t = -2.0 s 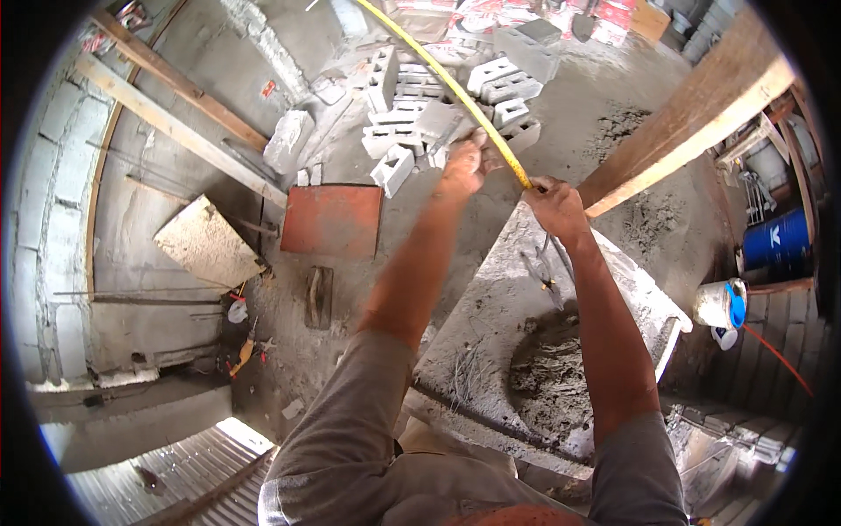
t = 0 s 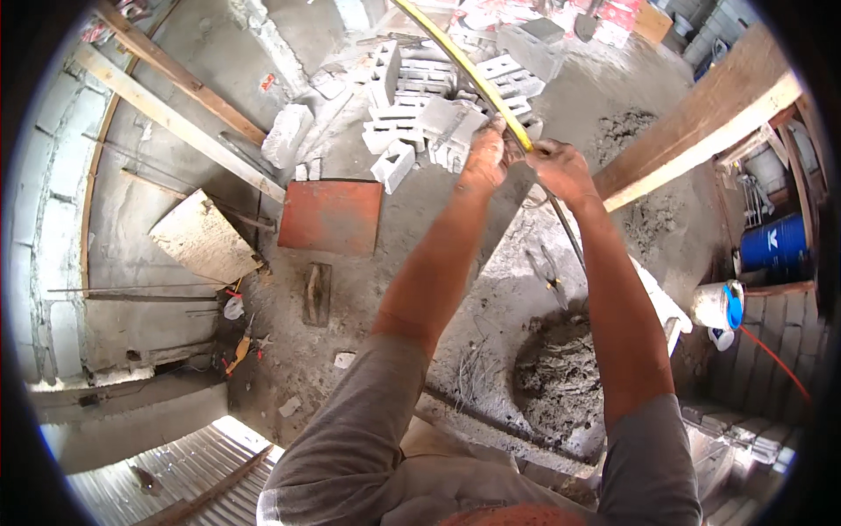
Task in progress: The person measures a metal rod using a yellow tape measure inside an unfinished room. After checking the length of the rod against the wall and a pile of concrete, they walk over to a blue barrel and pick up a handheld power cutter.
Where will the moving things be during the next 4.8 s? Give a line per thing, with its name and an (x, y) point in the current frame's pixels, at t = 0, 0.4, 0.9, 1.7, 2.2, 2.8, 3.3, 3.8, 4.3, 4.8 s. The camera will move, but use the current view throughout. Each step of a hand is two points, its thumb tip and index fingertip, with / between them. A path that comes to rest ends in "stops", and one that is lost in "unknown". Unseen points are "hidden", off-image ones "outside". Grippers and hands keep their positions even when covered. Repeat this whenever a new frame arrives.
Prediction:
yellow tape measure: (481, 83) (567, 190) (602, 322) (601, 357) (597, 357) (598, 359) (604, 369) stops
long thin metal rod: (562, 221) (589, 266) (619, 397) (613, 411) (609, 404) (609, 403) (612, 408) (610, 410) (607, 409) (612, 396)
left hand: (500, 110)/(512, 117) (506, 110)/(523, 120) (540, 170)/(549, 180) (544, 197)/(551, 208) (536, 194)/(557, 220) (542, 201)/(555, 223) (559, 227)/(568, 248) (557, 231)/(569, 253) (565, 229)/(573, 246) (574, 250)/(579, 259)
right hand: (527, 150)/(532, 143) (619, 305)/(621, 291) (626, 443)/(635, 428) (621, 453)/(628, 438) (615, 451)/(624, 436) (617, 451)/(626, 437) (618, 457)/(625, 443) stops

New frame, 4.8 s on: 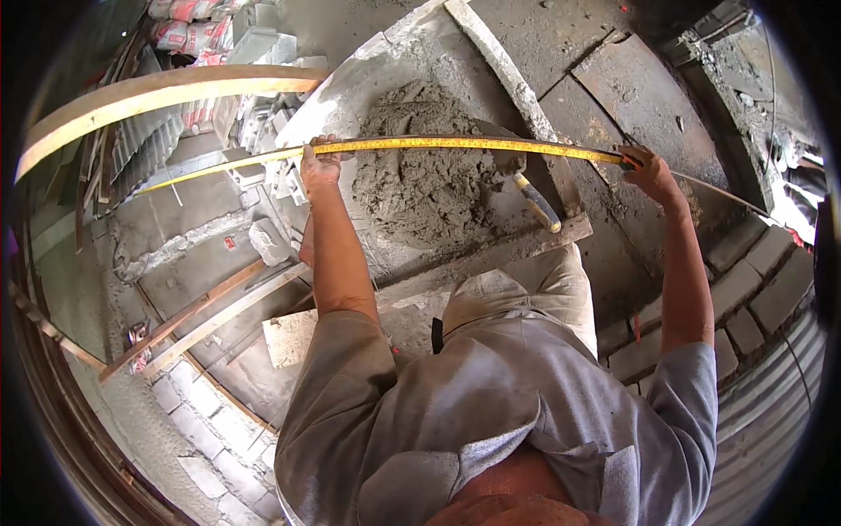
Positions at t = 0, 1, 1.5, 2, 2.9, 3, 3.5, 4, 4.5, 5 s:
yellow tape measure: (420, 142) (359, 186) (425, 310) (385, 340) (352, 366) (341, 378) (347, 410) (336, 407) (378, 412) (372, 410)
long thin metal rod: (486, 138) (231, 243) stops
left hand: (302, 141)/(314, 135) (248, 208)/(254, 203) (317, 269)/(320, 270) (337, 321)/(340, 318) (352, 375)/(362, 362) (343, 384)/(352, 371) (341, 411)/(342, 406) (333, 409)/(334, 404) (370, 415)/(376, 411) (372, 410)/(379, 407)
right hand: (628, 175)/(623, 145) (598, 179)/(583, 145) (502, 327)/(496, 296) (414, 350)/(411, 329) (349, 374)/(345, 356) (343, 386)/(338, 370) (332, 393)/(324, 383) (330, 405)/(323, 399) (338, 336)/(335, 322) (358, 356)/(361, 341)

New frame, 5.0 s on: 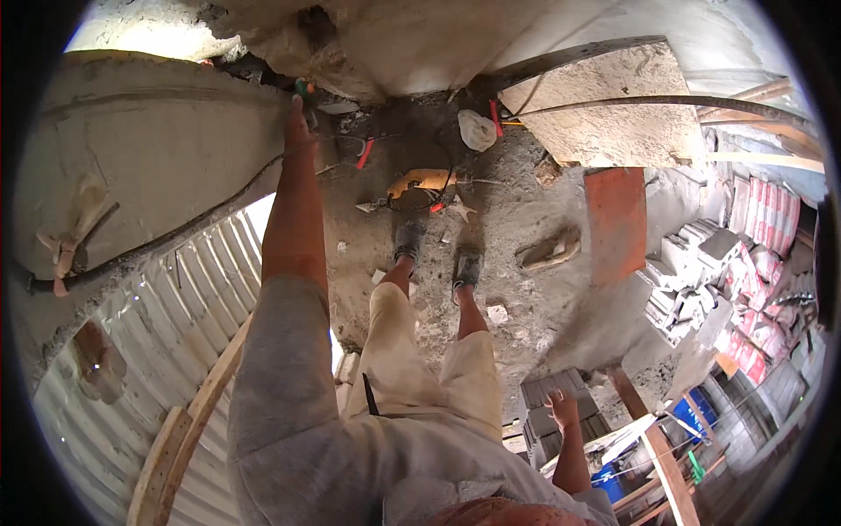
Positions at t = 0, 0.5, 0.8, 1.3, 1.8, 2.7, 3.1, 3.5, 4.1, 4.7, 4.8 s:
left hand: (310, 100)/(309, 108) (452, 252)/(461, 261) (608, 350)/(615, 369) (568, 307)/(552, 296) (618, 277)/(611, 262) (535, 451)/(538, 442) (494, 475)/(493, 469) (492, 488)/(491, 485) (484, 513)/(484, 508) outside/(515, 525) (515, 520)/(517, 515)
right hand: (550, 390)/(555, 383) (517, 361)/(535, 326) (567, 378)/(586, 359) (482, 449)/(480, 445) (459, 444)/(453, 441) (415, 475)/(410, 467) (428, 493)/(423, 486) (414, 503)/(410, 497) (431, 515)/(429, 512) (435, 521)/(434, 517) (433, 522)/(431, 518)

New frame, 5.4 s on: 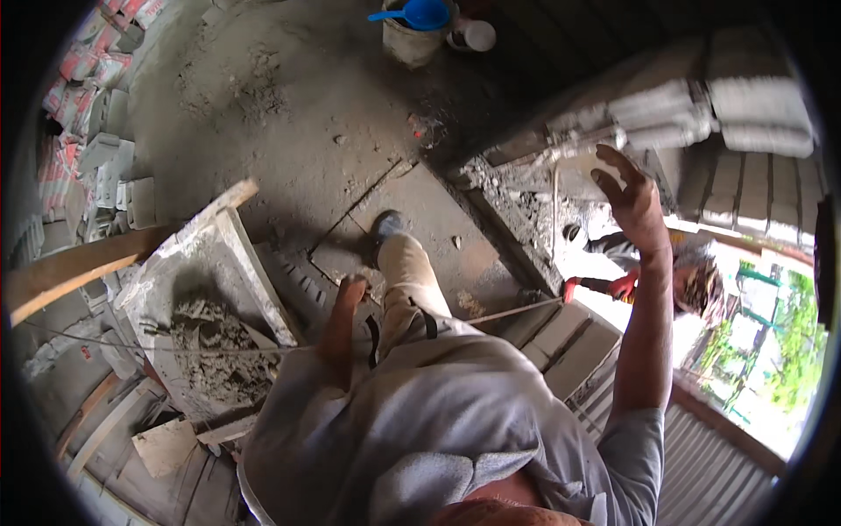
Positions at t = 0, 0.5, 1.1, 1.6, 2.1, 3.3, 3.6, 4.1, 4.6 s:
left hand: (367, 278)/(368, 280) (325, 247)/(328, 248) (248, 179)/(254, 178) (255, 101)/(258, 109) (228, 127)/(229, 124) outside unknown
right hand: (602, 174)/(606, 150) (599, 97)/(604, 83) (573, 77)/(577, 72) (488, 17)/(494, 19) outside unknown

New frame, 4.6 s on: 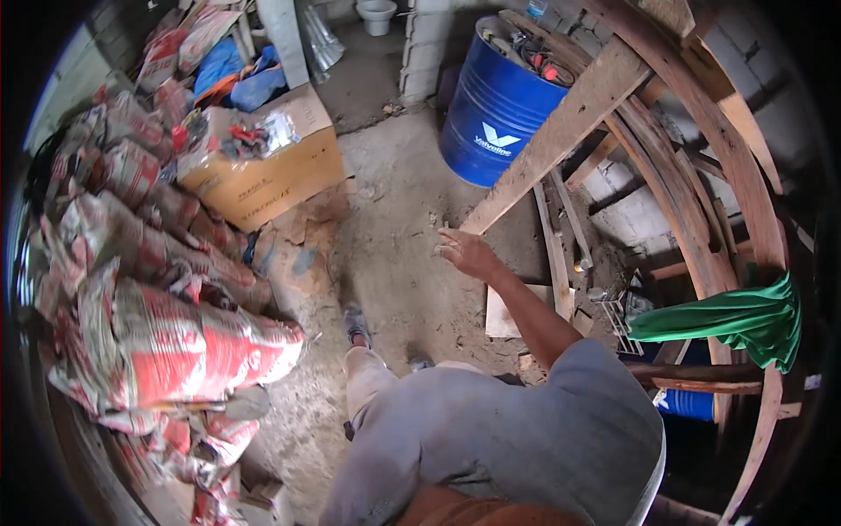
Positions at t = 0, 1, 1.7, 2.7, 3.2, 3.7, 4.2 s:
red and gray angle grinder: (541, 62) (541, 62) (534, 63) (460, 87) (432, 206) (522, 341) (613, 443)
left hand: (349, 435)/(347, 437) (274, 250)/(270, 256) (378, 75)/(377, 79) (433, 79)/(463, 104) (444, 187)/(443, 230) (572, 324)/(551, 374) (639, 442)/(624, 466)
right hand: (444, 250)/(444, 229) (528, 64)/(551, 50) (537, 70)/(552, 68) (423, 96)/(456, 105) (371, 207)/(393, 246) (382, 342)/(395, 350) (466, 455)/(466, 448)

